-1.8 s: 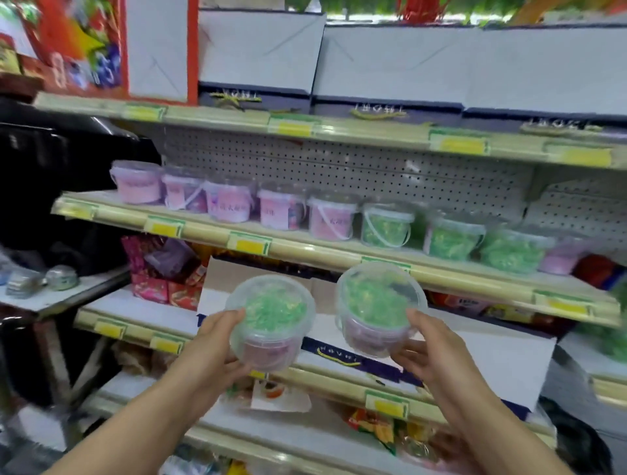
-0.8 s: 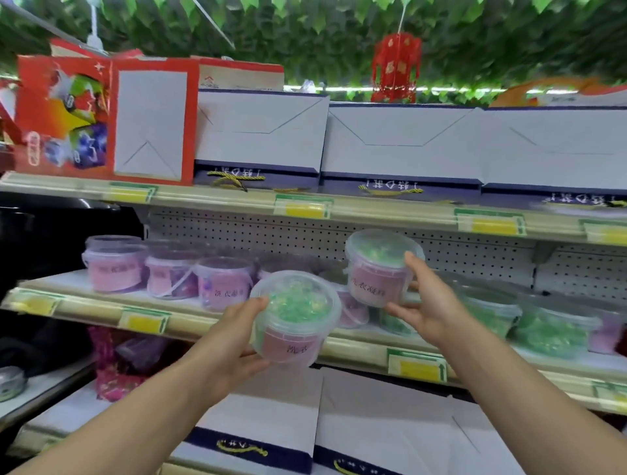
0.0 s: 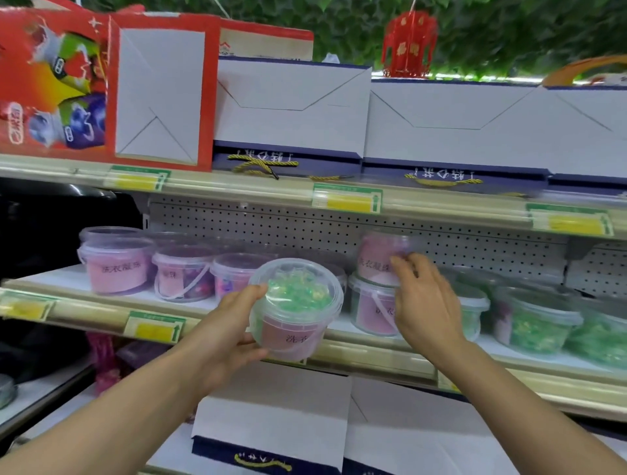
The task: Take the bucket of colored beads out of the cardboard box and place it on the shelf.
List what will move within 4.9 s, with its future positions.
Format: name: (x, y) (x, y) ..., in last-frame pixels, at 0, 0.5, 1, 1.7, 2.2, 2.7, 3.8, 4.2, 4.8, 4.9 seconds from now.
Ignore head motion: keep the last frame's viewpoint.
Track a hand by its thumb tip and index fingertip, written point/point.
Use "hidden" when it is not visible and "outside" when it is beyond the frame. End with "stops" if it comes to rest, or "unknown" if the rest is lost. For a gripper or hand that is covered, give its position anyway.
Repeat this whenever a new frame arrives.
green bead bucket with pink label: (296, 308) (424, 312) (472, 272) (461, 268) stops
left hand: (271, 284)/(268, 286) (385, 277)/(396, 293) (435, 340)/(425, 317) (451, 420)/(434, 377) outside outside outside outside outside outside
right hand: (408, 298)/(399, 262) (437, 350)/(460, 296) (485, 270)/(523, 250) (486, 394)/(476, 348) outside outside outside outside outside outside

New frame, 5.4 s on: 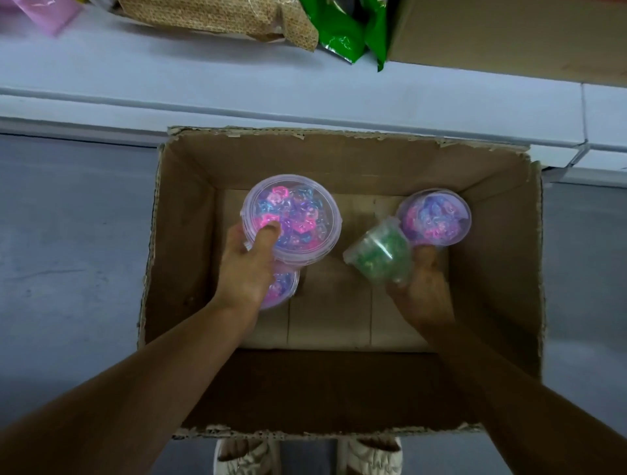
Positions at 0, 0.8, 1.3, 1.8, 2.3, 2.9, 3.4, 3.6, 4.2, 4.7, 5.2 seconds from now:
pink and blue bead bucket: (291, 220) (306, 246) (293, 231) hidden hidden hidden hidden hidden hidden hidden hidden
green bead bucket: (379, 252) (372, 264) (407, 255) hidden hidden hidden hidden hidden hidden hidden hidden
left hand: (271, 216)/(260, 209) (286, 242)/(276, 231) (265, 226)/(259, 218) unknown
right hand: (374, 263)/(409, 252) (369, 258)/(403, 251) (424, 255)/(450, 244) unknown

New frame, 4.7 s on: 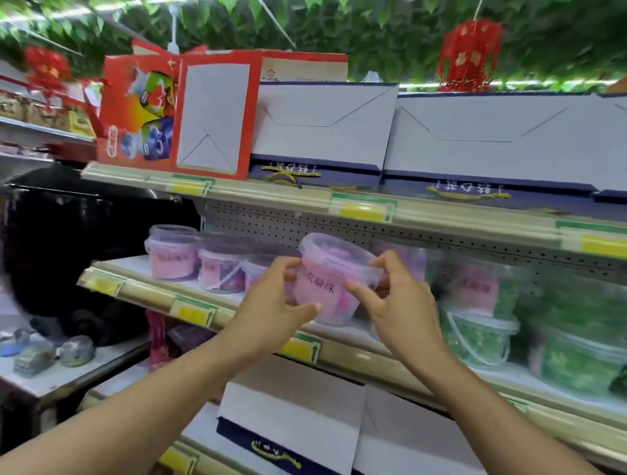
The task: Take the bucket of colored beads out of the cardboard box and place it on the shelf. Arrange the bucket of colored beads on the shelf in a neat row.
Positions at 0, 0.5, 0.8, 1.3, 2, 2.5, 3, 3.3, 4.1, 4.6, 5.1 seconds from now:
pink and blue bead bucket: (333, 278) (332, 256) (333, 251) stops
left hand: (323, 301)/(310, 261) (315, 286)/(310, 240) (316, 286)/(314, 244) (331, 380)/(337, 330) outside outside outside outside outside outside outside
right hand: (343, 279)/(366, 271) (354, 289)/(357, 237) (348, 294)/(350, 245) (362, 421)/(363, 366) outside outside outside outside outside outside outside

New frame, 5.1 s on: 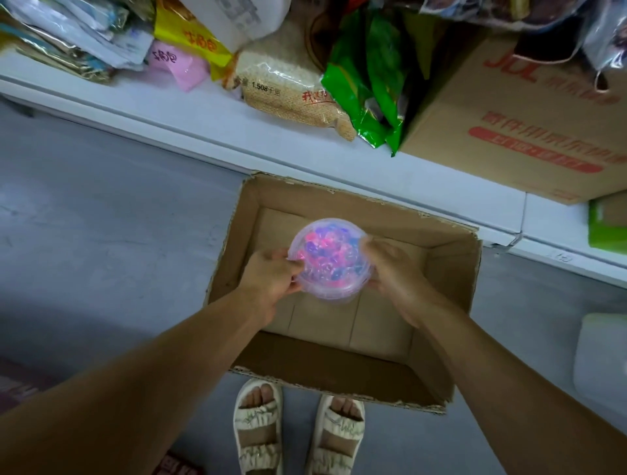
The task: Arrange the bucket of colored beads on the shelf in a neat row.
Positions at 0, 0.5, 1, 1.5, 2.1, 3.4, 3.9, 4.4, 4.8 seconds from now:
pink and blue bead bucket: (331, 258) (279, 262) (265, 267) (262, 259) hidden hidden hidden hidden hidden
pink and blue bead bucket: (284, 274) (284, 274) (313, 266) (332, 253) hidden hidden hidden hidden hidden
left hand: (305, 263)/(305, 254) (274, 264)/(263, 263) (260, 270)/(258, 276) (249, 262)/(255, 265) unknown
right hand: (359, 237)/(342, 247) (334, 256)/(326, 256) (321, 271)/(329, 272) (345, 256)/(345, 260) unknown

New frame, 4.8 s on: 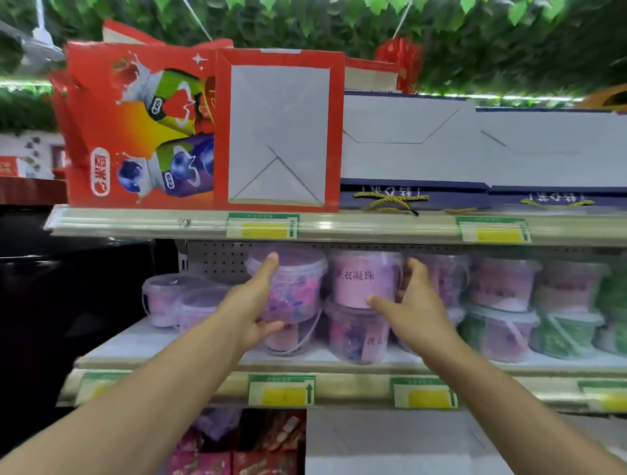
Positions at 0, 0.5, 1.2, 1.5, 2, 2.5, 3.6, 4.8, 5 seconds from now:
pink-labeled bead bucket with handle: (204, 309) (204, 309) (225, 318) (219, 322) (215, 323) (214, 324) (202, 316) (176, 323) (178, 326)
pink-labeled bead bucket: (170, 298) (170, 298) (170, 298) (170, 298) (172, 298) (174, 299) (129, 289) (133, 266) (157, 268)
left hand: (281, 253)/(274, 277) (281, 283)/(251, 273) (236, 330)/(223, 285) (205, 339)/(188, 290) (159, 315)/(160, 279) (161, 298)/(166, 285) (187, 323)/(171, 290) (126, 260)/(111, 238) (148, 261)/(137, 235)
right hand: (366, 296)/(403, 256) (373, 300)/(389, 260) (309, 335)/(303, 285) (270, 336)/(269, 299) (223, 320)/(230, 310) (221, 318)/(225, 307) (209, 309)/(212, 290) (192, 309)/(190, 297) (198, 312)/(194, 299)

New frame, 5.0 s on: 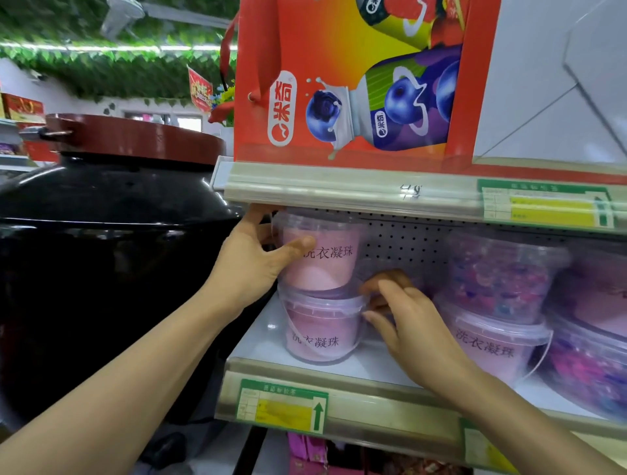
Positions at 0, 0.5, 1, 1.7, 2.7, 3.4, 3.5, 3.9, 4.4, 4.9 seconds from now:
pink-labeled bead bucket with handle: (323, 322) (324, 322) (319, 321) (308, 318) (303, 314) (305, 316) (307, 319) (316, 327) (325, 329) (322, 328)
pink-labeled bead bucket: (319, 251) (327, 251) (322, 251) (309, 249) (304, 248) (306, 248) (309, 250) (317, 253) (327, 254) (326, 253)
pink-labeled bead bucket: (377, 274) (377, 274) (377, 274) (375, 293) (363, 291) (352, 288) (353, 290) (357, 278) hidden hidden
left hand: (315, 241)/(294, 205) (284, 266)/(290, 254) (317, 309)/(287, 261) (322, 313)/(277, 257) (312, 312)/(268, 256) (310, 320)/(273, 273) (309, 322)/(276, 276) (316, 334)/(281, 285) (325, 332)/(288, 282) (320, 326)/(288, 280)
right hand: (365, 312)/(358, 295) (347, 310)/(355, 253) (339, 309)/(349, 277) (401, 304)/(393, 275) (392, 281)/(377, 257) (374, 270)/(362, 253) (371, 270)/(363, 256) (364, 279)/(360, 266) (386, 310)/(366, 288) (358, 323)/(360, 289)

